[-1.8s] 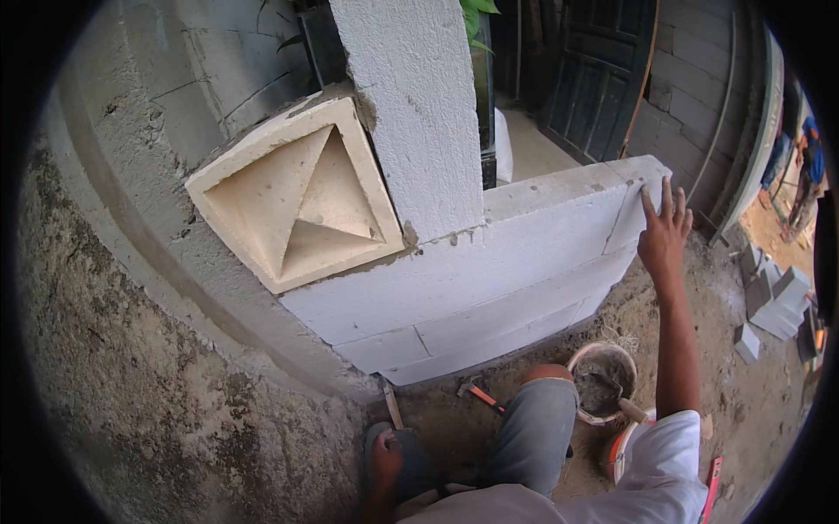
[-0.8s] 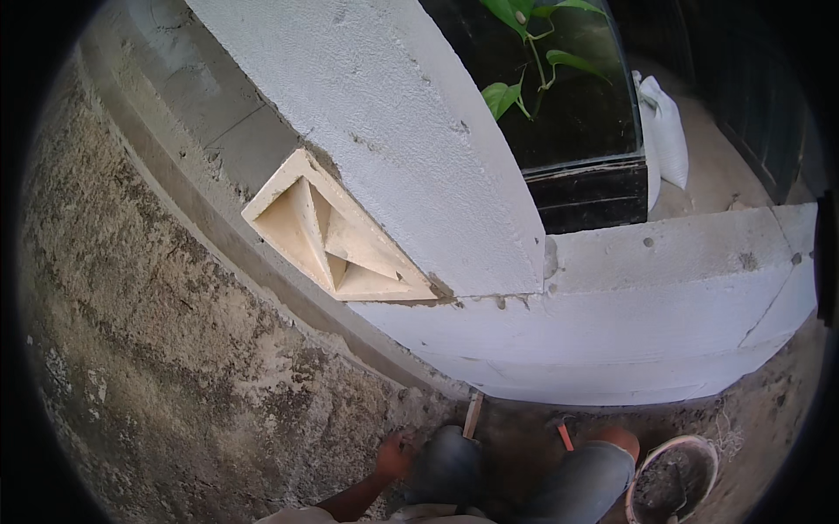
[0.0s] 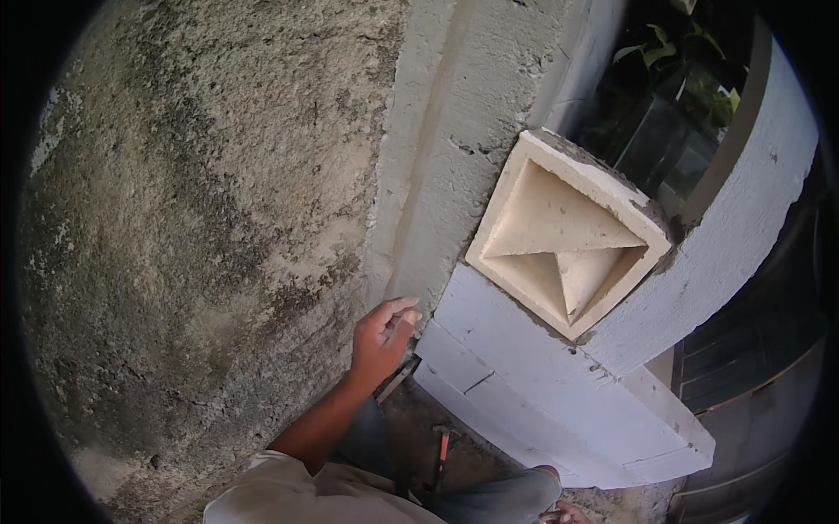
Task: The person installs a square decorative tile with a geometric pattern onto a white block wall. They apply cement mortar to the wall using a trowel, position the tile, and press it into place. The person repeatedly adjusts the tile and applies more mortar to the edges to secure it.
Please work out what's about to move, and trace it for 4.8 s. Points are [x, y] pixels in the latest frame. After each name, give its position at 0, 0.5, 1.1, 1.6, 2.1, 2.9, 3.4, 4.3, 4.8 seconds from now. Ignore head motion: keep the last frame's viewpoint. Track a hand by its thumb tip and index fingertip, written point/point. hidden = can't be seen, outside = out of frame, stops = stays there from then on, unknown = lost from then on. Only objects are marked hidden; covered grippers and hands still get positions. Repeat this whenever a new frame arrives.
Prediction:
left hand: [412, 318]/[413, 302] [457, 293]/[441, 248] [485, 309]/[458, 256] [473, 296]/[464, 248] [418, 283]/[413, 277] [509, 475]/[513, 468] [487, 489]/[485, 486] [493, 490]/[490, 486] [496, 459]/[504, 451]
right hand: [567, 514]/[557, 508] outside outside outside outside outside outside outside outside

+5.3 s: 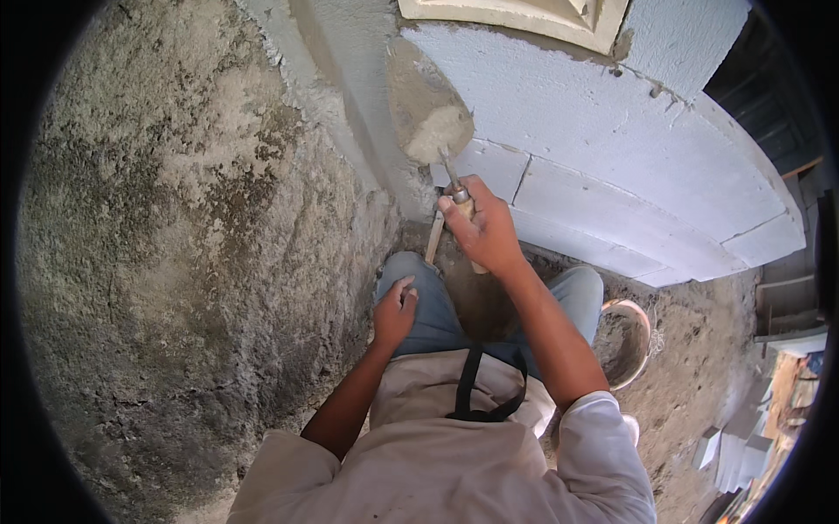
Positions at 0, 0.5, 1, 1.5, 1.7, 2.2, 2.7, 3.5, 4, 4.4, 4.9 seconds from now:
metal trowel with wooden handle: [435, 131] [510, 127] [588, 156] [672, 146] [676, 150] [640, 169] [520, 129] [686, 86] [748, 58] [670, 298] [581, 409]
left hand: [412, 291]/[411, 279] [418, 283]/[417, 273] [419, 280]/[416, 271] [420, 278]/[418, 268] [420, 280]/[418, 270] [418, 279]/[415, 270] [412, 283]/[410, 273] [411, 282]/[410, 274] [417, 279]/[414, 271] [410, 282]/[410, 274] [427, 271]/[427, 263]
right hand: [443, 205]/[454, 193] [497, 204]/[507, 195] [564, 234]/[571, 225] [673, 230]/[686, 224] [675, 236]/[690, 231] [619, 240]/[628, 237] [471, 183]/[488, 181] [686, 186]/[694, 182] [781, 161]/[789, 169] [646, 347]/[649, 357] [554, 439]/[579, 436]

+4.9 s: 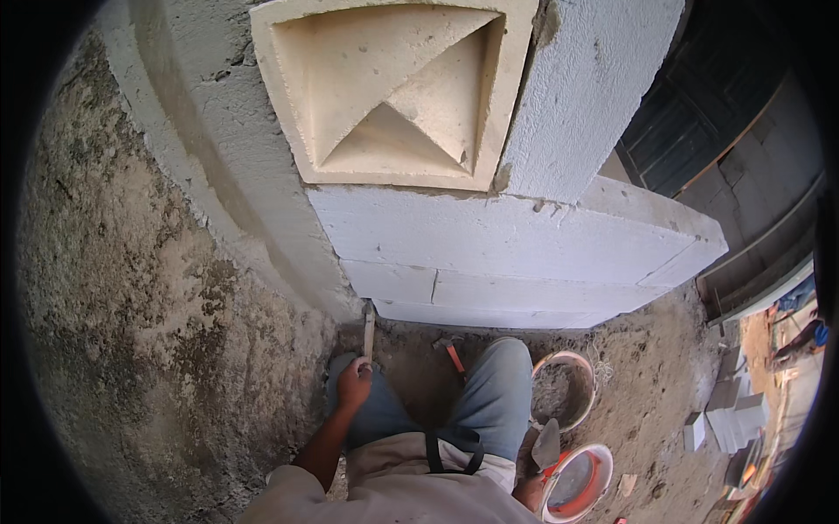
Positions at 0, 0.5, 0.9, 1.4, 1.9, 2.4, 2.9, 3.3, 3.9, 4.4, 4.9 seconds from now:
metal trowel with wooden handle: [545, 449] [562, 405] [545, 393] [597, 320] [656, 134] [646, 90] [617, 175] [551, 156] [546, 167] [545, 156] [547, 146]
left hand: [367, 367]/[365, 360] [355, 355]/[356, 348] [350, 355]/[349, 347] [365, 360]/[363, 353] [364, 360]/[363, 354] [369, 357]/[369, 351] [368, 358]/[368, 350] stops
right hand: [529, 481]/[552, 471] [574, 432]/[576, 429] [557, 418]/[560, 409] [595, 382]/[605, 371] [723, 206]/[728, 192] [724, 143]/[730, 146] [604, 265]/[608, 277] [531, 245]/[543, 252] [509, 252]/[526, 265] [513, 245]/[529, 254] [512, 238]/[531, 247]

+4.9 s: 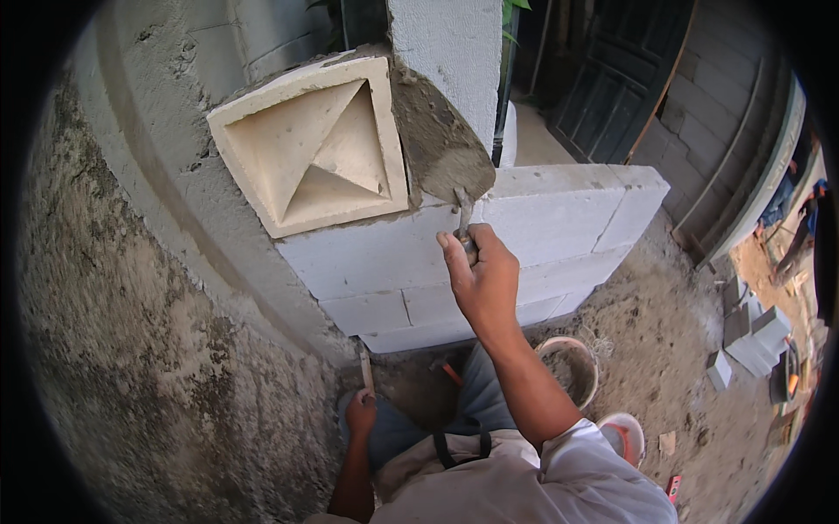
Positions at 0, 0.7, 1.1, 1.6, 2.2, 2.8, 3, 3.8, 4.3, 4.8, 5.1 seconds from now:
metal trowel with wooden handle: [451, 160] [460, 139] [455, 134] [466, 144] [473, 176] [519, 173] [528, 153] [484, 182] [467, 188] [485, 175] [463, 183]
right hand: [443, 241]/[464, 245] [470, 221]/[483, 229] [467, 208]/[483, 213] [495, 217]/[511, 233] [499, 241]/[521, 253] [544, 235]/[566, 234] [566, 211]/[589, 211] [500, 245]/[508, 253] [486, 246]/[499, 250] [491, 251]/[509, 248] [461, 254]/[482, 262]

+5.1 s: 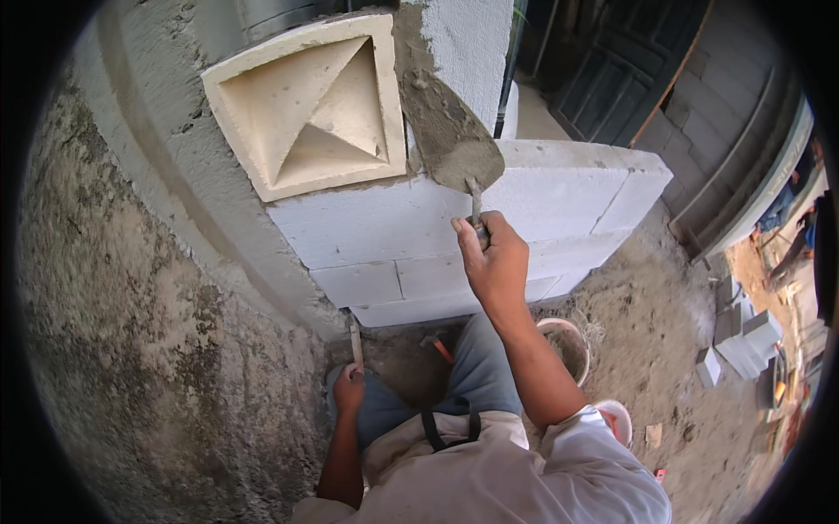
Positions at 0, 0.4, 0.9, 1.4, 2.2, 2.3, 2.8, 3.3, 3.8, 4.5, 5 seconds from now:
metal trowel with wooden handle: [461, 151] [454, 162] [448, 172] [465, 164] [455, 156] [476, 160] [449, 160] [511, 188] [516, 84] [493, 202] [578, 363]
right hand: [456, 224]/[477, 234] [444, 237]/[464, 242] [445, 241]/[465, 245] [448, 241]/[472, 248] [426, 229]/[454, 239] [442, 231]/[467, 242] [453, 225]/[471, 230] [504, 250]/[518, 257] [572, 141]/[600, 148] [536, 244]/[558, 244] [583, 382]/[592, 379]

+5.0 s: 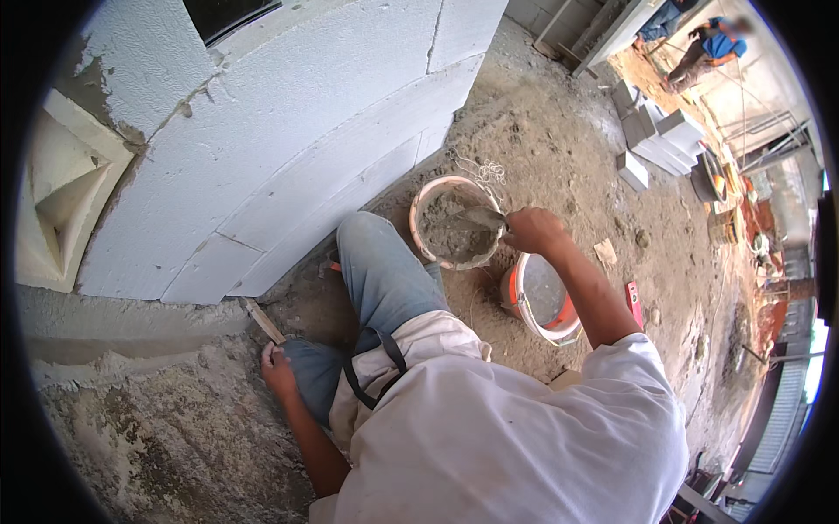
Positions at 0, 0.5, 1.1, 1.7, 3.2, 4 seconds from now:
metal trowel with wooden handle: [488, 219] [446, 220] [345, 153] [246, 110] [220, 99] [246, 99]
right hand: [504, 237]/[512, 229] [468, 221]/[467, 218] [383, 201]/[385, 201] [296, 148]/[315, 159] [260, 149]/[263, 167] [297, 134]/[317, 150]

